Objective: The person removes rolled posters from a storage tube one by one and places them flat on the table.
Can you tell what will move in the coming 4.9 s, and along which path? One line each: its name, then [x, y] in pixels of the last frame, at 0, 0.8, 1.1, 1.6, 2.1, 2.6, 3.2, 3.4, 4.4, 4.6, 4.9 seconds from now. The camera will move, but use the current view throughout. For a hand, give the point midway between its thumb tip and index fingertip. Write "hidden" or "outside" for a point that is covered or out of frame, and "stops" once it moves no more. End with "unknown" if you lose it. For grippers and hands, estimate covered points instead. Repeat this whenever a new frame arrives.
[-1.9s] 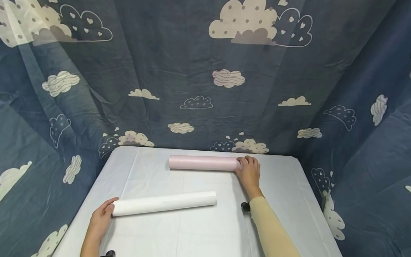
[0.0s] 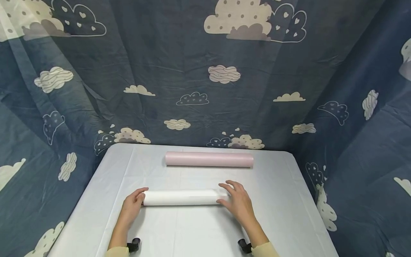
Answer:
racing poster with white back: [193, 198] [197, 198] [198, 199] [198, 199] [197, 205] [199, 210] [204, 211] stops
left hand: [153, 190] [176, 180] [191, 189] [191, 196] [194, 207] [199, 215] [210, 220] [215, 221] [222, 219] stops
right hand: [224, 191] [228, 197] [228, 197] [228, 195] [226, 192] [222, 191] [217, 189] [214, 189] [216, 200] [217, 202] [219, 202]

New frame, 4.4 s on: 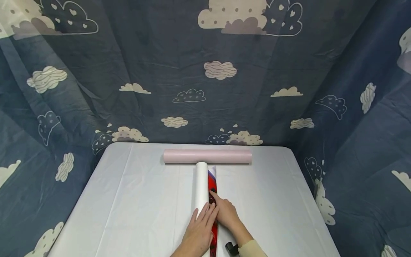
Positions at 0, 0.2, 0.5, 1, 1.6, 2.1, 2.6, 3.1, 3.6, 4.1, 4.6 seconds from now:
racing poster with white back: [204, 210] [204, 210] [202, 211] [206, 211] [208, 211] [211, 210] stops
left hand: [220, 216] [220, 214] [219, 215] [217, 215] [214, 212] [212, 213] [209, 217] [206, 216] [204, 217] [198, 214] [198, 218]
right hand: [214, 197] [216, 199] [218, 199] [221, 198] [225, 197] [231, 196] [233, 196] [235, 195] [238, 195] [243, 195] [245, 195]

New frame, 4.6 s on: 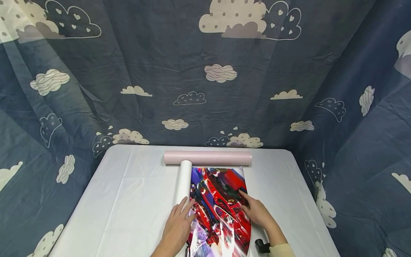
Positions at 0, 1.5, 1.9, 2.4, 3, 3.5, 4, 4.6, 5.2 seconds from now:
racing poster with white back: [213, 211] [213, 209] [212, 209] [210, 209] [206, 208] [202, 208] [197, 209] [194, 210] [196, 214]
left hand: [199, 220] [186, 213] [181, 209] [176, 209] [168, 206] [155, 203] [139, 200] [138, 198] [131, 193]
right hand: [245, 197] [254, 196] [257, 195] [257, 195] [259, 195] [259, 195] [261, 201] [265, 199] [278, 200]

